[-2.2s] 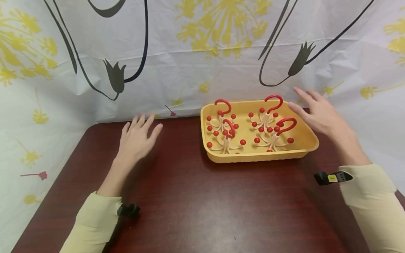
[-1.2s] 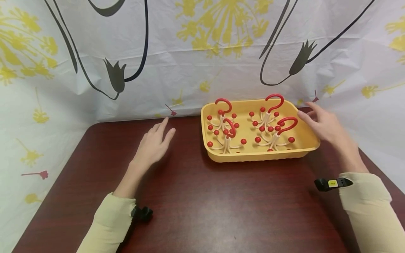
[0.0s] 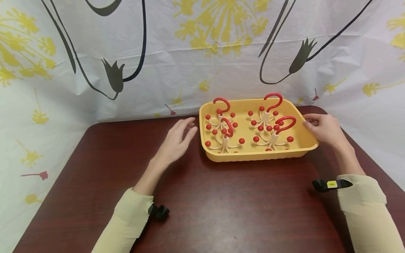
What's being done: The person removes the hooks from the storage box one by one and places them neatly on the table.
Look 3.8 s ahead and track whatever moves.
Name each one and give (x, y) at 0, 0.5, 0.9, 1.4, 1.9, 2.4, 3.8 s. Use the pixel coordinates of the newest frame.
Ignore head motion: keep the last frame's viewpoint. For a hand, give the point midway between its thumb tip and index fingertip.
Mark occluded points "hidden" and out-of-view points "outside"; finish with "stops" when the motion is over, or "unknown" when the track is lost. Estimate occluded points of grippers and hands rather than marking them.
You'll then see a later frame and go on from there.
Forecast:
red and cream multi-prong hook: (225, 138) (225, 138) (225, 138) (224, 139) (224, 139) (224, 133) (196, 117)
left hand: (199, 124) (213, 120) (223, 118) (222, 122) (223, 125) (221, 119) (187, 100)

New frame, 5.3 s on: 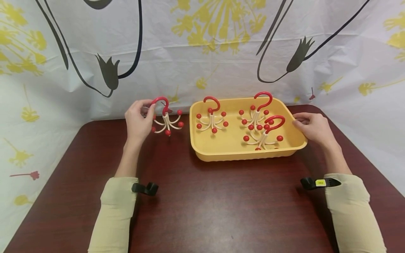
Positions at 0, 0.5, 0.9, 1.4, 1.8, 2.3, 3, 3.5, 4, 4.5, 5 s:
left hand: (158, 103) (160, 107) (160, 107) (158, 105) (160, 103) (171, 101) (198, 102) (208, 99) (210, 102) (212, 105) (209, 97)

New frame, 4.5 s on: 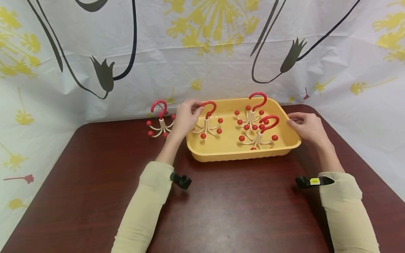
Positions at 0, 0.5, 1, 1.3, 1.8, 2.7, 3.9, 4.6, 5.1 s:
red and cream multi-prong hook: (206, 120) (205, 113) (198, 106) (190, 103) (172, 99) (132, 99) (124, 119) (129, 124) (129, 125)
left hand: (207, 105) (204, 98) (193, 89) (183, 84) (162, 78) (117, 77) (112, 105) (119, 113) (120, 112)

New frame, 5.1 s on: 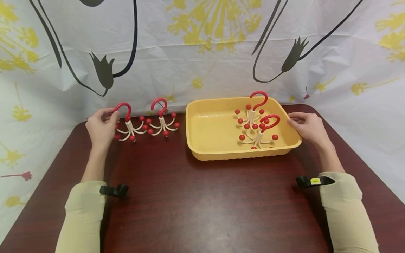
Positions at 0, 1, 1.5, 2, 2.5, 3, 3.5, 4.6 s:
left hand: (120, 110) (117, 106) (123, 99) (141, 96) (164, 97) (185, 101) (209, 106) (251, 117)

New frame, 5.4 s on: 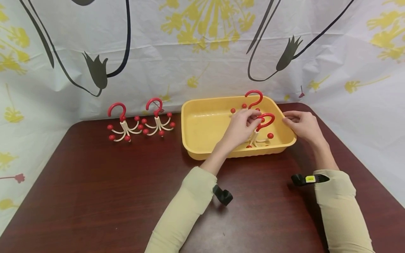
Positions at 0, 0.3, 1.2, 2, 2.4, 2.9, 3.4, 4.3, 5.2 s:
red and cream multi-prong hook: (256, 132) (256, 132) (258, 126) (242, 123) (228, 121) (209, 121) (189, 125) (158, 129) (125, 138)
left hand: (265, 117) (267, 117) (269, 108) (252, 104) (236, 101) (215, 100) (193, 103) (155, 108) (118, 118)

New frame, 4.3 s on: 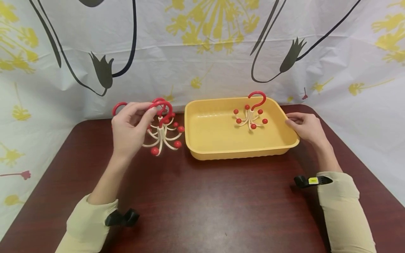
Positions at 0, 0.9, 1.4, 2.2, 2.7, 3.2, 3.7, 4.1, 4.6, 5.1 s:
red and cream multi-prong hook: (162, 129) (129, 137) (118, 140) (117, 147) stops
left hand: (159, 108) (123, 117) (112, 123) (108, 132) (107, 135) (103, 131) (100, 123) (106, 118) (114, 111) (137, 108)

